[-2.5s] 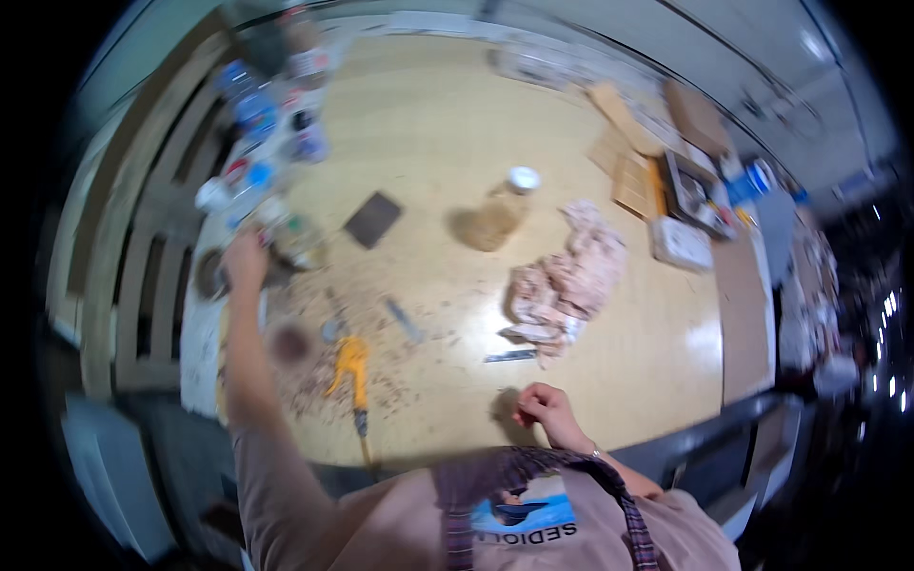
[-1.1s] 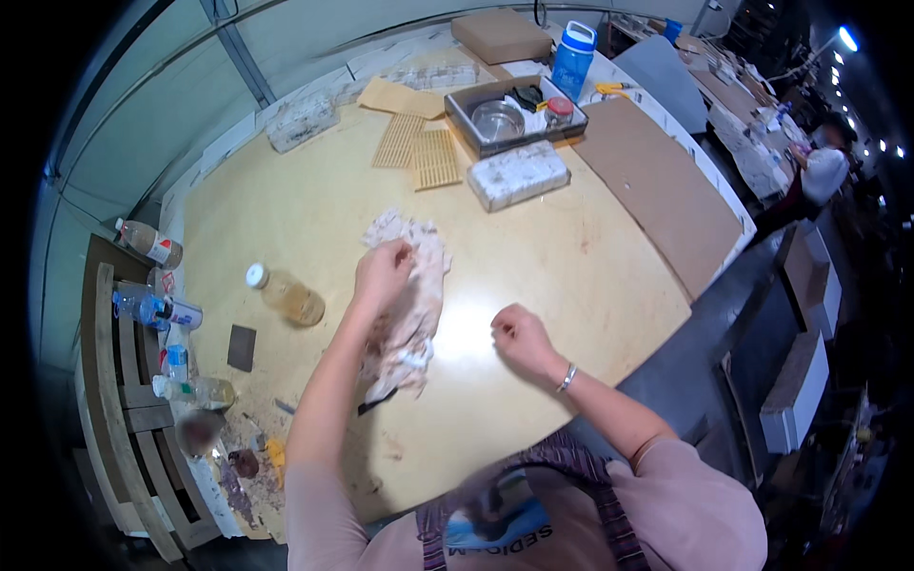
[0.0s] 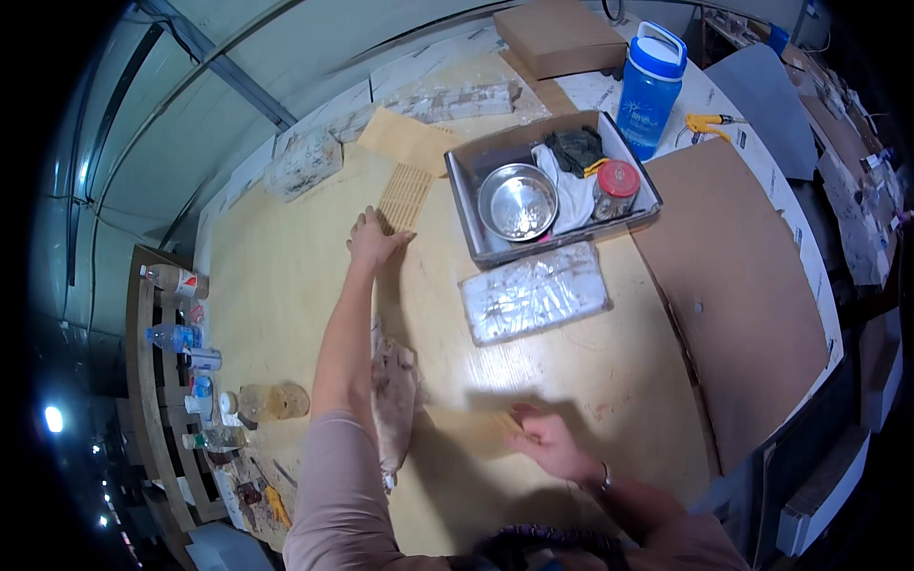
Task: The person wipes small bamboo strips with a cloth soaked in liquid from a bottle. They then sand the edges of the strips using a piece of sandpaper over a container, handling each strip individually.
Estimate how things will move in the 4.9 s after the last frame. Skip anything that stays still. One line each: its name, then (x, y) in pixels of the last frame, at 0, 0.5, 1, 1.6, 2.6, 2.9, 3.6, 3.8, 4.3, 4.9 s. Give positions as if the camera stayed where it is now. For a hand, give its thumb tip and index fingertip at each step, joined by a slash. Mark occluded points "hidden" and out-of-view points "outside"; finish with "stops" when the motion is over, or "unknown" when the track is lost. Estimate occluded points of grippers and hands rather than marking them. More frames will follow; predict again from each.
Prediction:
yellow printed label sheet: (471, 428) (508, 412) (486, 373) (487, 413) (533, 445) (496, 397) (502, 264) (446, 158) (457, 103) (491, 129)
yellow printed label sheet: (403, 198) (400, 238) (438, 398) (447, 499) (521, 550) (495, 492) (537, 279) (493, 123) (482, 89) (511, 112)
left hand: (400, 235)/(375, 215) (388, 307)/(387, 288) (427, 459)/(416, 426) (446, 526)/(436, 487) (478, 546)/(483, 521) (466, 510)/(454, 491) (462, 305)/(474, 281) (409, 156)/(429, 134) (442, 91)/(453, 81) (474, 114)/(487, 107)
right hand: (503, 438)/(507, 441) (544, 383)/(524, 361) (515, 377)/(498, 359) (480, 544)/(479, 536) (522, 557)/(555, 537) (503, 520)/(506, 474) (578, 282)/(567, 267) (571, 187)/(566, 183) (524, 176)/(525, 151) (524, 191)/(514, 157)

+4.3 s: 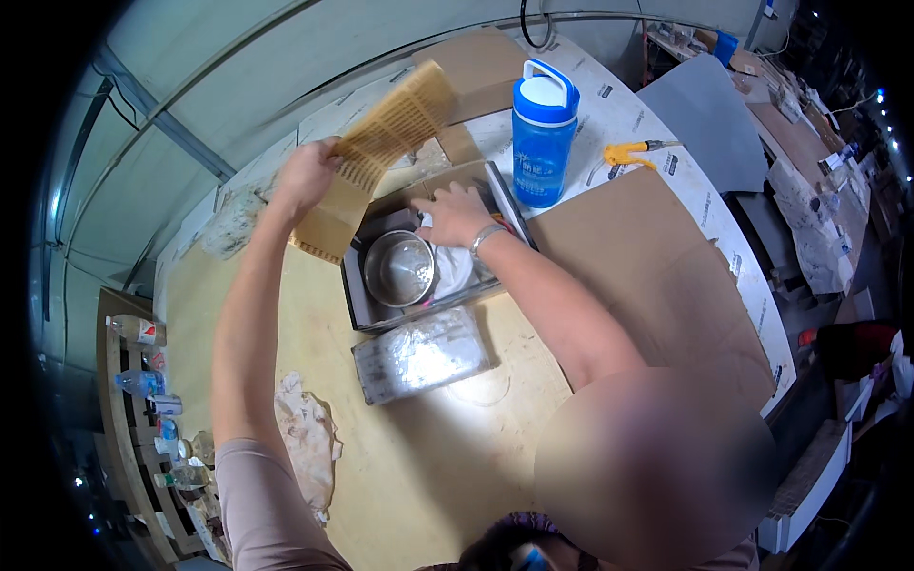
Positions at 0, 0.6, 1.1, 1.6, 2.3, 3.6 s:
yellow printed label sheet: (371, 154) (406, 177) (418, 186) (431, 191) stops
yellow printed label sheet: (371, 154) (406, 173) (418, 184) (431, 188) stops
left hand: (332, 162)/(344, 148) (366, 180)/(382, 168) (385, 182)/(396, 175) (380, 196)/(397, 182) (381, 191)/(396, 178) (391, 196)/(369, 203)
right hand: (419, 236)/(424, 208) (414, 256)/(410, 217) (414, 250)/(413, 212) (412, 245)/(416, 228) (395, 245)/(408, 226) (425, 220)/(436, 205)

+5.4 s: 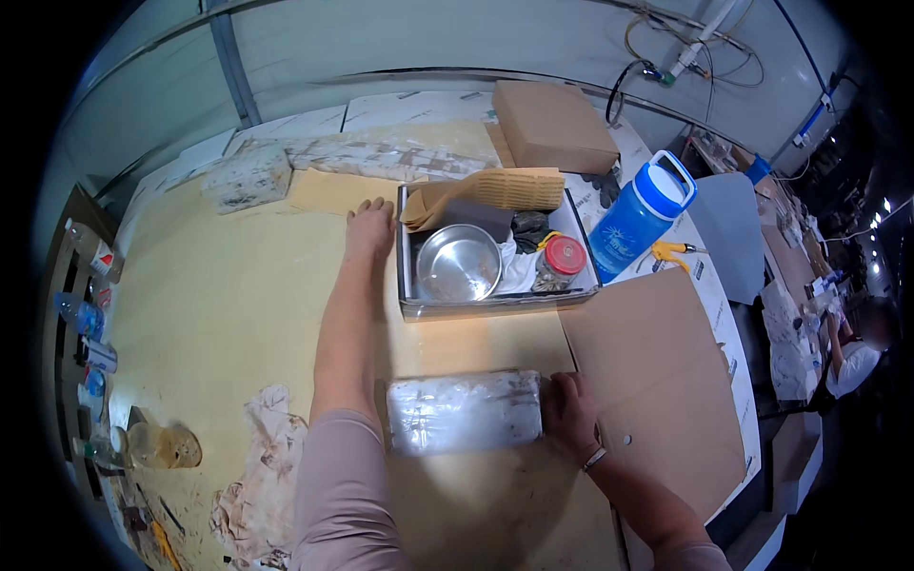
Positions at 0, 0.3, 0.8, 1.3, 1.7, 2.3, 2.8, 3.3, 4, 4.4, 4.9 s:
plain yellow backing sheet: (343, 193) (340, 192) (305, 232) (373, 184) (441, 172) (447, 183) (450, 173) (450, 173) (450, 173) (450, 173) hidden
stained pink cloth: (261, 478) (261, 478) (261, 478) (261, 478) (261, 478) (261, 478) (261, 478) (270, 481) (424, 557) outside outside
dark utility blade: hidden hidden hidden hidden hidden hidden hidden outside outside (243, 563) outside
left hand: (392, 220)/(388, 208) (322, 200)/(329, 197) (283, 186)/(298, 165) (473, 167)/(494, 160) (518, 190)/(520, 191) (535, 219)/(530, 184) (394, 550)/(393, 544) (271, 509)/(256, 486) outside/(358, 555) (239, 547)/(234, 539) outside
right hand: (553, 393)/(557, 378) (549, 394)/(553, 380) (538, 396)/(547, 381) (535, 398)/(544, 385) (533, 399)/(545, 385) (530, 400)/(542, 383) (536, 387)/(547, 371) (450, 504)/(447, 473) outside/(473, 563) outside outside

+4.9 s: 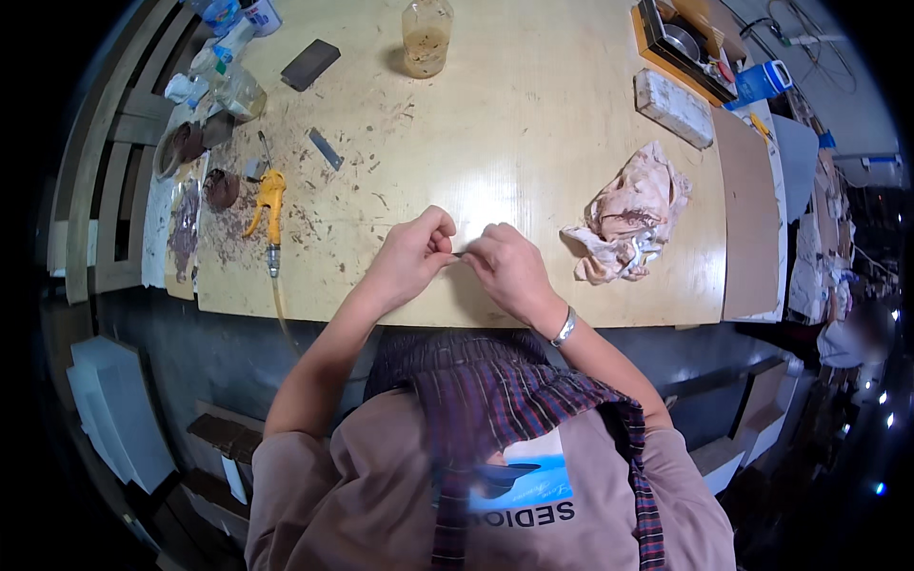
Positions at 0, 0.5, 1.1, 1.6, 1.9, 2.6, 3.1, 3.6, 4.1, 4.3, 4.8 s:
dark utility blade: (458, 254) (408, 274) (391, 249) (369, 295) (372, 325) (346, 327) (319, 270) (325, 253) (304, 257) (329, 270) (358, 297)
left hand: (443, 252)/(444, 235) (332, 161)/(333, 154) (401, 248)/(403, 230) (387, 284)/(384, 283) (383, 304)/(379, 308) (349, 309)/(344, 313) (232, 163)/(233, 157) (223, 139)/(222, 117) (307, 252)/(314, 247) (329, 266)/(334, 270) (331, 151)/(325, 145)
right hand: (470, 259)/(474, 249) (434, 294)/(433, 296) (416, 270)/(414, 271) (402, 307)/(405, 308) (408, 325)/(412, 326) (391, 328)/(392, 327) (362, 291)/(365, 293) (363, 278)/(365, 279) (345, 276)/(349, 276) (364, 292)/(360, 291) (390, 311)/(383, 314)

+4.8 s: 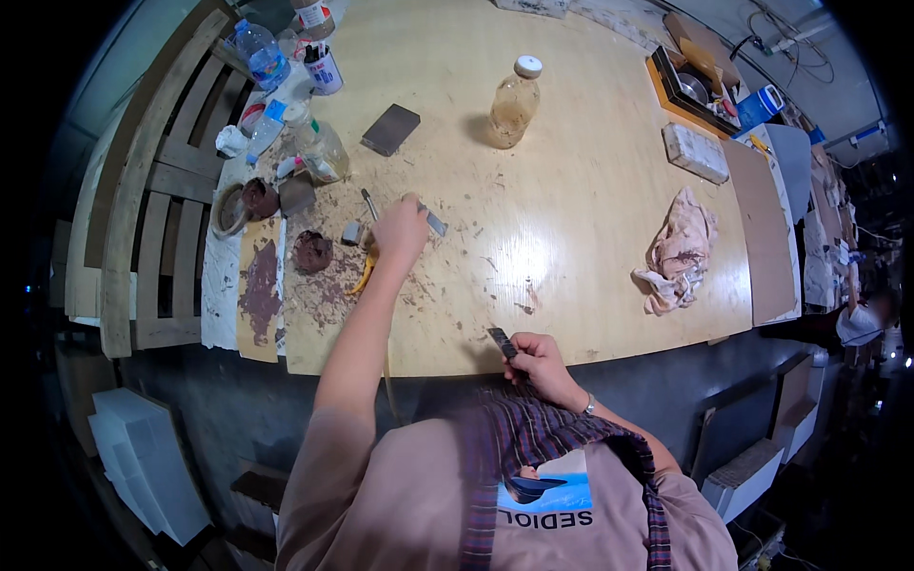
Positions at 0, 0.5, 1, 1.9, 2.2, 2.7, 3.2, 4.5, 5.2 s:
dark utility blade: (506, 348) (548, 354) (549, 345) (507, 420) (482, 449) (357, 504) (294, 494) (284, 437) (273, 430)
yellow air blow gun: (367, 266) (367, 266) (356, 272) (389, 262) (389, 262) (389, 262) (389, 262) (389, 262) hidden
brown-coated scraper strip: hidden hidden hidden hidden hidden (348, 211) (307, 287) (281, 428) (273, 420)
left hand: (422, 215)/(414, 209) (423, 241)/(419, 224) (379, 304)/(363, 292) (509, 425)/(505, 412) (462, 454)/(468, 447) (355, 503)/(362, 504) (294, 494)/(297, 492) (279, 437)/(276, 435) (270, 429)/(266, 427)
right hand: (510, 359)/(506, 362) (554, 364)/(550, 367) (554, 354)/(553, 358) (514, 423)/(506, 430) (484, 438)/(488, 444) (351, 204)/(360, 191) (312, 297)/(315, 299) (282, 440)/(280, 445) (274, 431)/(270, 436)

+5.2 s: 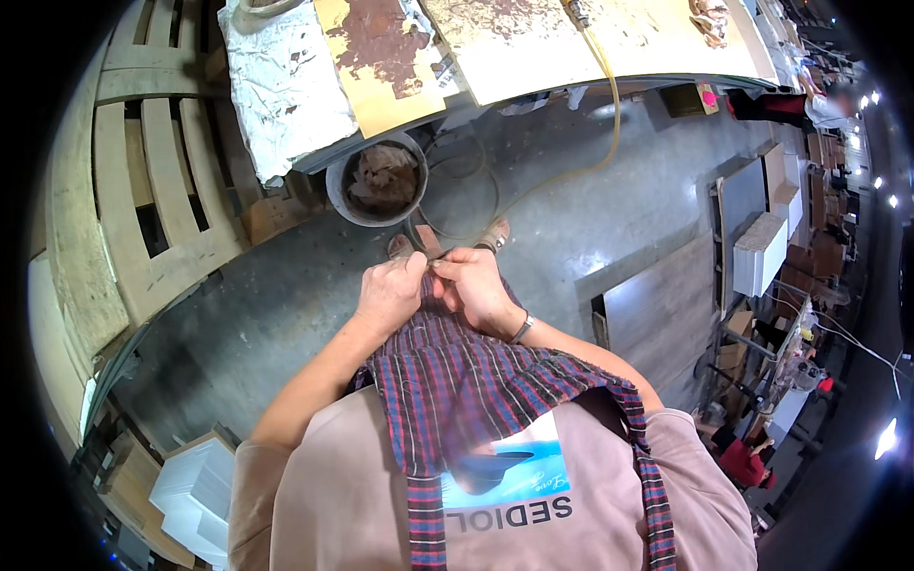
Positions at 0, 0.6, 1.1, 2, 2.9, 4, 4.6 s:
dark utility blade: (427, 266) (433, 259) (385, 221) (440, 262) (440, 259) (437, 258) (441, 268)
brown-coated scraper strip: (428, 243) (433, 237) (432, 238) (435, 239) (435, 241) (446, 248) (455, 254)
left hand: (420, 269)/(415, 269) (422, 263)/(419, 263) (395, 236)/(397, 241) (427, 269)/(427, 267) (428, 267)/(427, 265) (430, 264)/(433, 260) (420, 270)/(421, 266)
right hand: (435, 262)/(434, 272) (442, 257)/(441, 267) (442, 256)/(441, 267) (449, 258)/(445, 272) (449, 261)/(449, 277) (448, 267)/(444, 280) (450, 278)/(452, 294)

